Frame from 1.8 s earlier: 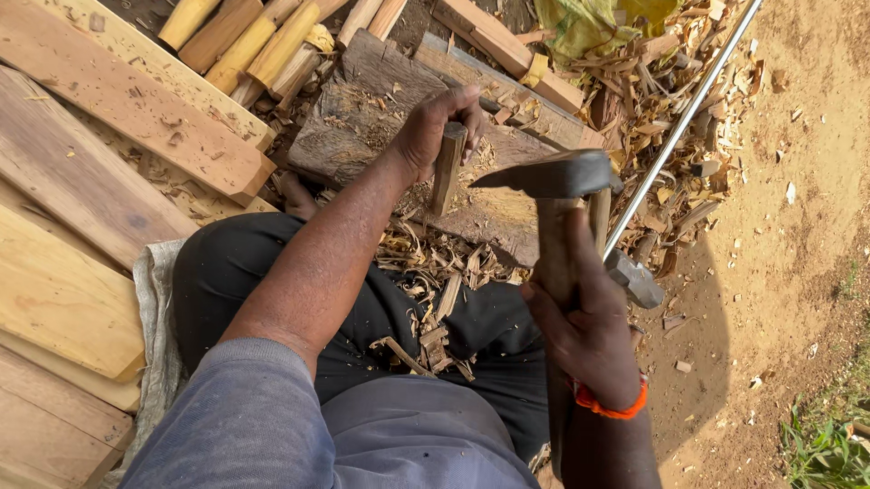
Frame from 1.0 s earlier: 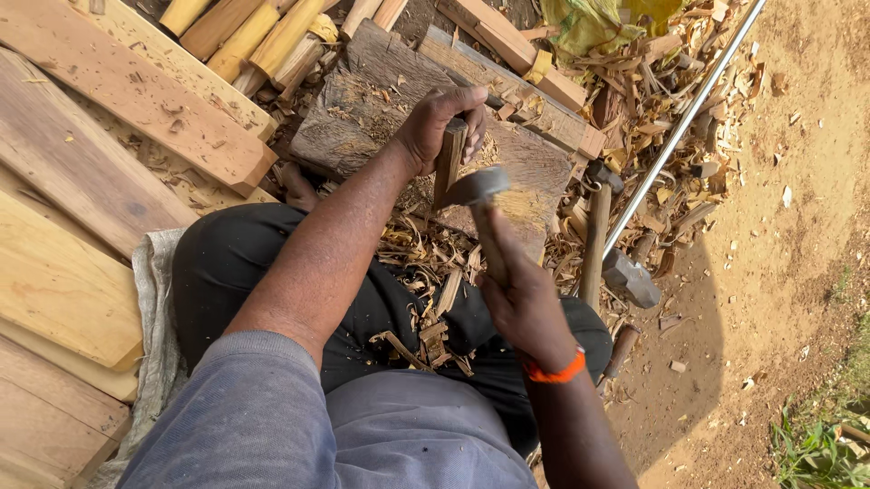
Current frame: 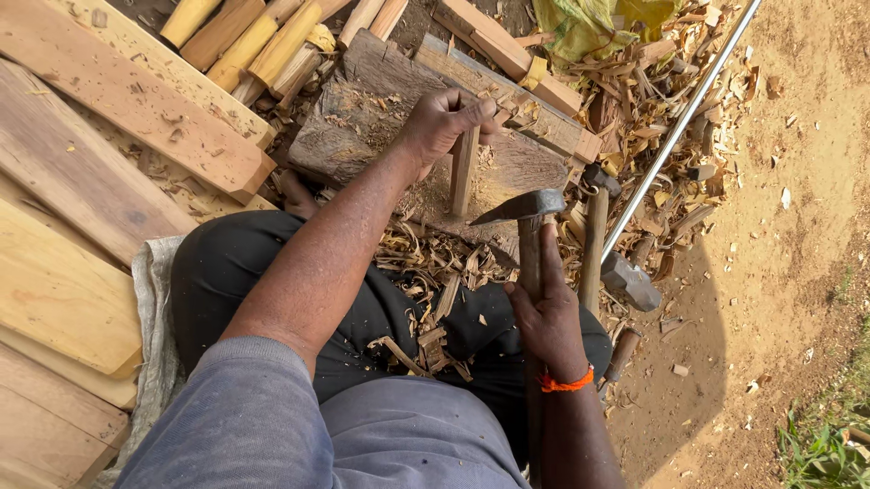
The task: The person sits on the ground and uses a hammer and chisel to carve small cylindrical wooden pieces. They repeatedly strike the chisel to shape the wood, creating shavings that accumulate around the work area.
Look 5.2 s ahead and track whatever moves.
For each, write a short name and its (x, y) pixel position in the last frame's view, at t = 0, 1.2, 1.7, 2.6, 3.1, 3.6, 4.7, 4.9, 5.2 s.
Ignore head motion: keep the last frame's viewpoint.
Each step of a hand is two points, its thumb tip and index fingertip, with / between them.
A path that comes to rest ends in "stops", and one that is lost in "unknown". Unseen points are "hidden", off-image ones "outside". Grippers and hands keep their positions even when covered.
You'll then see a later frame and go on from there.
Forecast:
adze with wooden handle: (530, 255) (533, 256) (534, 254) (586, 244) (600, 241) (603, 237) (564, 253) (487, 248) (536, 256)
faceted brown wooden peg: (464, 171) (462, 161) (460, 170) (457, 177) (458, 179) (454, 179) (453, 190) (450, 179) (449, 181)
left hand: (492, 106)/(485, 115) (485, 91)/(491, 125) (483, 105)/(481, 135) (496, 136)/(489, 151) (496, 141)/(488, 155) (495, 141)/(486, 154) (493, 133)/(485, 145) (488, 124)/(480, 138) (481, 133)/(475, 150)
right hand: (509, 286)/(549, 226) (508, 289)/(552, 227) (509, 293)/(554, 227) (543, 283)/(613, 202) (558, 284)/(639, 199) (562, 279)/(642, 189) (533, 286)/(594, 204) (470, 283)/(493, 206) (520, 303)/(561, 235)

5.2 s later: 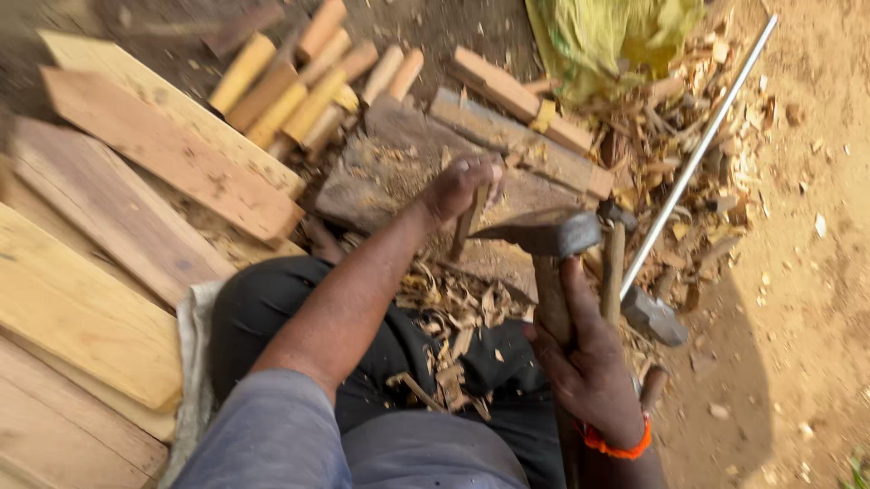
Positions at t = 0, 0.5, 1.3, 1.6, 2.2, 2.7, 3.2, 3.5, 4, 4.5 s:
adze with wooden handle: (551, 292) (533, 289) (600, 269) (534, 259) (543, 265) (535, 267) (509, 278) (589, 293) (569, 293) (535, 294)
left hand: (497, 177)/(492, 192) (493, 149)/(494, 175) (501, 174)/(497, 183) (502, 175)/(498, 186) (503, 173)/(498, 184) (502, 169)/(499, 182) (495, 157)/(492, 169) (490, 154)/(486, 169) (489, 156)/(485, 173) (490, 164)/(489, 175)
right hand: (537, 338)/(574, 272) (517, 323)/(545, 267) (562, 301)/(631, 217) (532, 295)/(587, 213) (526, 303)/(557, 229) (519, 300)/(546, 229) (499, 310)/(510, 239) (554, 324)/(614, 248) (539, 322)/(582, 245) (518, 328)/(543, 261)

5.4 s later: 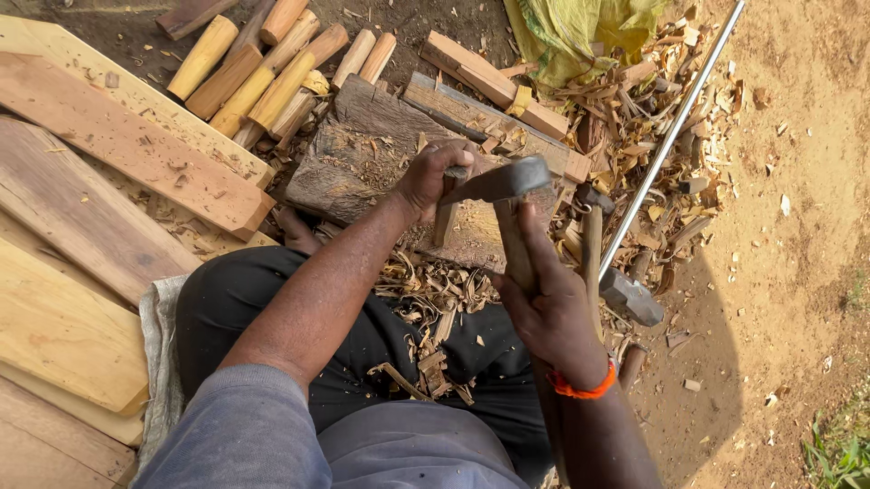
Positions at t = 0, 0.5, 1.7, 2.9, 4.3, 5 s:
adze with wooden handle: (514, 244) (511, 245) (566, 260) (503, 269) (562, 267) (486, 272)
right hand: (503, 280)/(535, 201) (504, 281)/(539, 202) (538, 297)/(595, 211) (499, 300)/(519, 229) (509, 298)/(541, 223) (480, 297)/(490, 223)

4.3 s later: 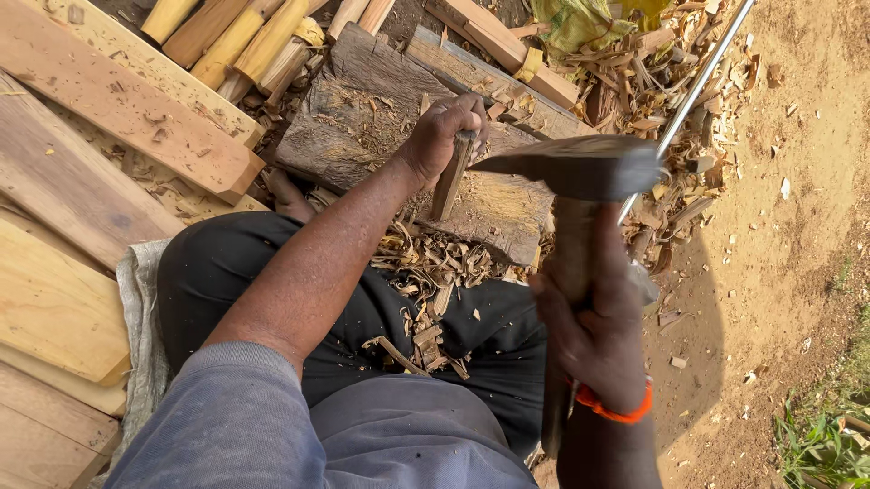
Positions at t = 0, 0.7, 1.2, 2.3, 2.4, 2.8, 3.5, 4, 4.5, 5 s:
adze with wooden handle: (572, 251) (491, 252) (494, 258) (501, 235) (503, 253) (495, 246) (577, 235) (578, 239) (569, 236) (541, 248)
left hand: (470, 121)/(471, 130) (469, 116)/(472, 127) (465, 111)/(469, 122) (470, 122)/(468, 146) (470, 122)/(470, 145) (468, 118)/(468, 141) (474, 126)/(471, 149) (470, 120)/(469, 143) (466, 113)/(466, 136) (464, 108)/(462, 130)
right hand: (513, 280)/(555, 205) (482, 278)/(498, 201) (490, 284)/(504, 210) (492, 268)/(513, 184) (495, 279)/(514, 196) (494, 288)/(501, 210) (547, 280)/(607, 192) (550, 285)/(609, 205) (541, 281)/(601, 200) (523, 291)/(565, 221)

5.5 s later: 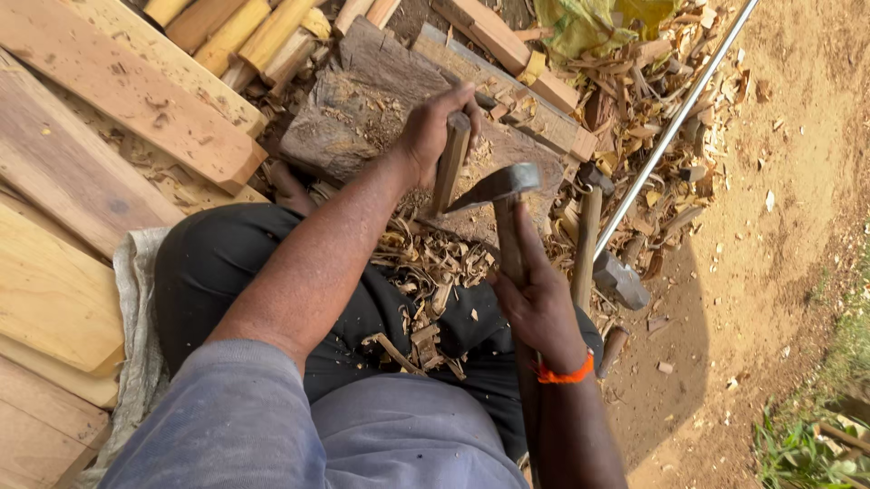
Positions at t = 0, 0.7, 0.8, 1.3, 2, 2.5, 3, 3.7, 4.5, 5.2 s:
adze with wooden handle: (510, 244) (586, 270) (580, 278) (529, 264) (532, 268) (537, 269) (546, 271) (536, 270) (529, 264) (537, 261)
faceted brown wooden peg: (450, 163) (444, 173) (446, 169) (464, 162) (456, 169) (461, 169) (467, 173) (573, 386) hidden hidden
left hand: (476, 89)/(478, 130) (463, 107)/(465, 134) (463, 104)/(462, 132) (476, 93)/(493, 108) (504, 128)/(478, 115) (500, 112)/(478, 132) (481, 147)/(491, 112) (576, 409)/(599, 351) (455, 350)/(438, 324) (518, 339)/(508, 304)
right hand: (498, 281)/(525, 211) (557, 301)/(620, 230) (545, 294)/(612, 216) (511, 291)/(548, 231) (506, 292)/(549, 233) (509, 295)/(552, 237) (518, 289)/(567, 232) (527, 288)/(522, 229) (520, 300)/(520, 238) (529, 298)/(520, 235)

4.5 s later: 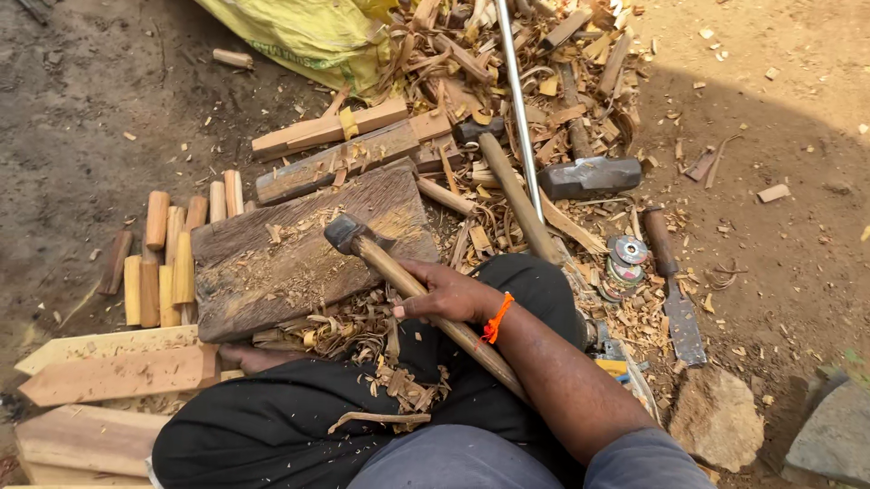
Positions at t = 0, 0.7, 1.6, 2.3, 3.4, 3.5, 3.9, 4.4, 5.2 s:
adze with wooden handle: (396, 276) (391, 271) (383, 273) (397, 266) (397, 261) (398, 267) (399, 260) (394, 270) (367, 254)
round light-brown wooden peg: (446, 197) (446, 197) (446, 197) (446, 197) (446, 197) (446, 197) (462, 173) (483, 137) (290, 223)
left hand: (367, 394)/(356, 380) (403, 349)/(392, 323) (383, 351)/(370, 319) (337, 406)/(326, 367) (295, 224)/(299, 214) (291, 196)/(287, 187) (445, 160)/(461, 154) (474, 149)/(487, 128) (298, 241)/(283, 220)
right hand: (396, 313)/(384, 261) (389, 310)/(375, 262) (380, 310)/(369, 262) (390, 297)/(381, 251) (397, 298)/(381, 274) (398, 298)/(383, 278) (407, 288)/(396, 280) (411, 301)/(406, 293) (367, 292)/(349, 270)

